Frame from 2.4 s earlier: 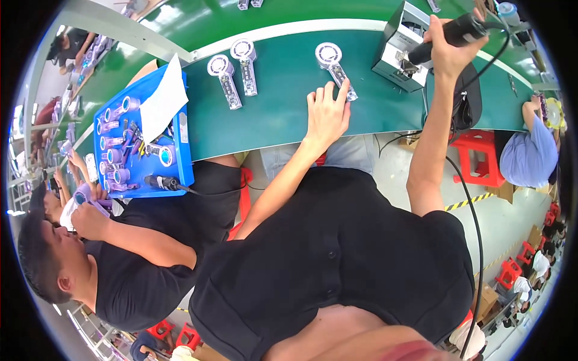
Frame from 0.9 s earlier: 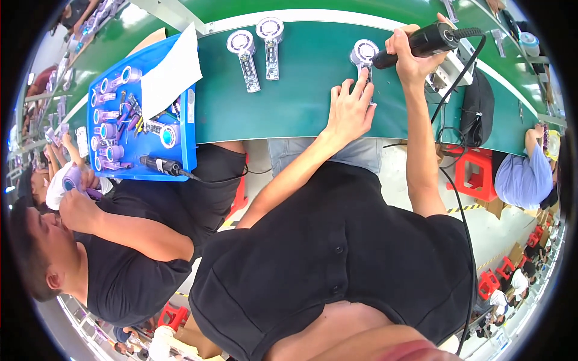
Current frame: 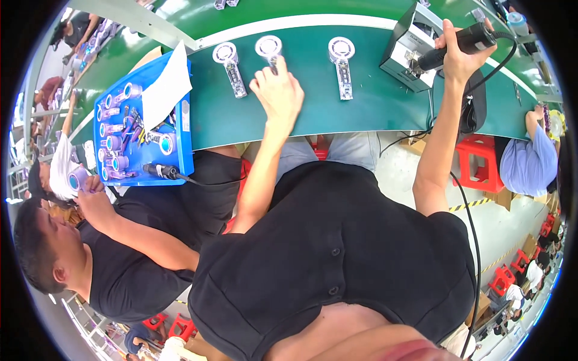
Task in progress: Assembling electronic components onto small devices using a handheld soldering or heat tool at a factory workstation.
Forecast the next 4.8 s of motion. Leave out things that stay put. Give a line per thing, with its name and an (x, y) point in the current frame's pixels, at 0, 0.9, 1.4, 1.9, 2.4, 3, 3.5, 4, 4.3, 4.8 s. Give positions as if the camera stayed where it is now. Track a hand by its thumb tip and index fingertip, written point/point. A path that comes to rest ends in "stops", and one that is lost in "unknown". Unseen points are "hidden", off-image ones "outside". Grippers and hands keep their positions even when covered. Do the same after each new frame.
black corded electric screwdriver: (456, 47) (369, 24) (365, 27) (407, 25) (495, 61) (454, 47) (373, 24) (364, 25) (383, 32) (459, 50)
lilac handheld fan with exposed circuit board: (272, 60) (317, 69) stops
left hand: (288, 77)/(279, 57) (350, 97)/(325, 69) (350, 99)/(326, 69) (351, 96)/(328, 66) (348, 99)/(330, 68) (351, 104)/(333, 73) (354, 103)/(334, 73) (355, 104)/(341, 76) stops
right hand: (442, 23)/(477, 20) (341, 12)/outside (335, 20)/outside (385, 6)/outside (486, 32)/(523, 58) (443, 22)/(474, 18) (346, 14)/outside (334, 22)/(366, 1) (357, 18)/outside (446, 24)/(481, 27)

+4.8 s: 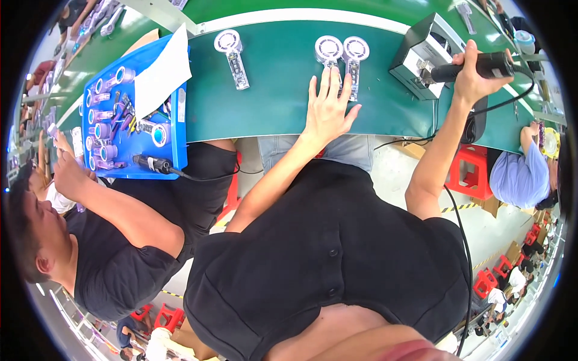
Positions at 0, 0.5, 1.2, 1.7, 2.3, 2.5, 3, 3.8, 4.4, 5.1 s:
black corded electric screwdriver: (472, 68) (423, 48) (376, 26) (474, 63) (450, 60) (415, 46) (362, 28) (425, 90) (403, 121) (398, 118)
right hand: (464, 41)/(497, 50) (413, 25)/(455, 13) (348, 15)/outside (463, 32)/(500, 46) (448, 34)/(473, 34) (407, 22)/(448, 13) (335, 10)/outside (398, 78)/(400, 69) (403, 111)/(427, 124) (395, 106)/(421, 120)

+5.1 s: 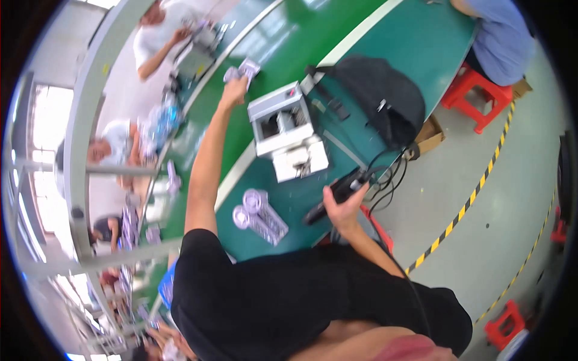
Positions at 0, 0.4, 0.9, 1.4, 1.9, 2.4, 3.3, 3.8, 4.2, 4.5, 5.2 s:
black corded electric screwdriver: (337, 195) (346, 188) (327, 155) (287, 140) (282, 136) (286, 202) (284, 213) (282, 214) (289, 208) (302, 206) (342, 202)
lilac handheld fan with exposed circuit board: (254, 224) (254, 224) (254, 224) (258, 213) (263, 210) (264, 209) (267, 207) (267, 207) (267, 207) (264, 210) (258, 211)
lilac handheld fan with exposed circuit board: (233, 79) (200, 204) (224, 241) stops
lilac handheld fan with exposed circuit board: (248, 71) (211, 197) (222, 237) (227, 232) stops
left hand: (246, 78)/(243, 88) (220, 196)/(213, 200) (257, 233)/(241, 231) (287, 225)/(275, 213) (296, 218)/(287, 208) (297, 217)/(290, 207) (296, 218)/(292, 208) unknown
right hand: (328, 188)/(358, 173) (340, 177)/(367, 161) (295, 143)/(330, 102) (253, 124)/(262, 106) (240, 123)/(252, 97) (270, 197)/(263, 156) (273, 209)/(281, 200) (273, 211)/(281, 203) (283, 204)/(286, 199) (294, 199)/(288, 179) (344, 189)/(343, 185)

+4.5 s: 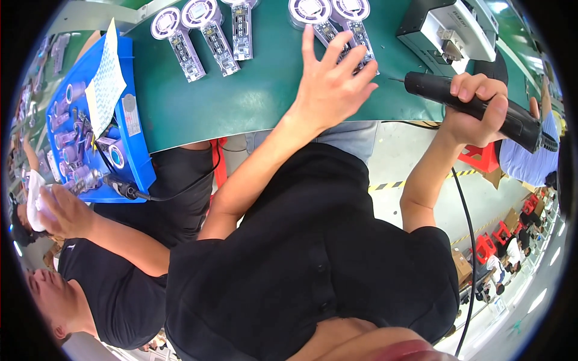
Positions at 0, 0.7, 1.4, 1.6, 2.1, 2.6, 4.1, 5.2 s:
black corded electric screwdriver: (473, 103) (480, 132) (517, 144) (525, 79) (507, 46) (466, 74) (454, 102) (514, 63)
lilac handheld fan with exposed circuit board: (358, 32) (359, 26) (386, 25) (386, 25) (386, 25) (358, 33) (352, 29) (358, 27)
left hand: (370, 85)/(374, 68) (367, 69)/(367, 69) (472, 14)/(479, 11) (412, 45)/(423, 34) (355, 84)/(363, 64) (357, 81)/(367, 65) (355, 85)/(368, 67) (359, 92)/(375, 61)
right hand: (492, 100)/(503, 81) (505, 135)/(493, 124) (540, 143)/(550, 146) unknown

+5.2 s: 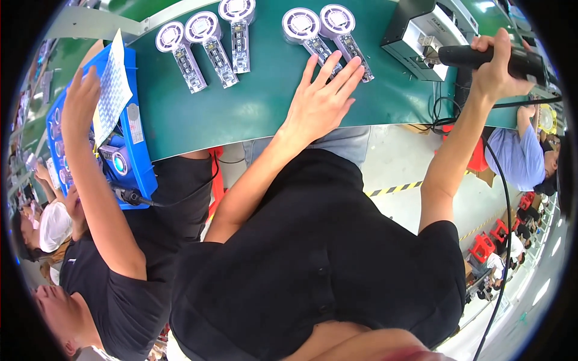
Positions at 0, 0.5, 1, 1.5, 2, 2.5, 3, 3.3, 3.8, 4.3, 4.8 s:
black corded electric screwdriver: (493, 60) (478, 69) (446, 91) (429, 114) (451, 95) (490, 52) (456, 68) (429, 61) (432, 62) (430, 63) (423, 76)
right hand: (497, 30)/(516, 37) (493, 46)/(504, 40) (455, 73)/(487, 62) (420, 105)/(462, 98) (468, 85)/(492, 77) (492, 20)/(509, 28) (473, 47)/(489, 35) (439, 35)/(459, 20) (446, 41)/(467, 24) (441, 44)/(464, 27) (424, 56)/(458, 44)

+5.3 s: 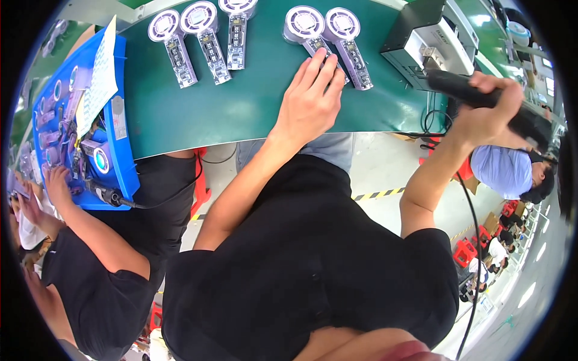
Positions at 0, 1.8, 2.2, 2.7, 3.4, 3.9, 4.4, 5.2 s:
black corded electric screwdriver: (490, 102) (425, 83) (416, 93) (465, 146) (451, 153) (497, 73) (479, 59) (434, 50)
lilac handheld fan with exposed circuit board: (349, 47) (349, 47) (349, 47) (346, 45) outside hidden hidden hidden
lilac handheld fan with exposed circuit board: (316, 45) (317, 48) (312, 44) (311, 44) outside hidden hidden hidden
lilac handheld fan with exposed circuit board: (207, 41) (207, 41) (207, 41) (207, 41) (207, 41) (252, 38) (322, 52) (322, 54)
lilac handheld fan with exposed circuit board: (238, 28) (238, 28) (238, 28) (238, 28) (238, 28) (281, 28) (351, 55) (353, 56)
left hand: (336, 90)/(342, 72) (334, 88)/(340, 61) (330, 86)/(337, 59) (360, 89)/(349, 45) (278, 25)/outside (286, 62)/(285, 32) (343, 91)/(354, 69) (346, 91)/(353, 70)
right hand: (506, 80)/(525, 94) (445, 63)/(440, 59) (409, 73)/(403, 77) (471, 144)/(470, 127) (455, 135)/(490, 156) (511, 49)/(526, 62) (484, 30)/(515, 41) (441, 28)/(435, 28)

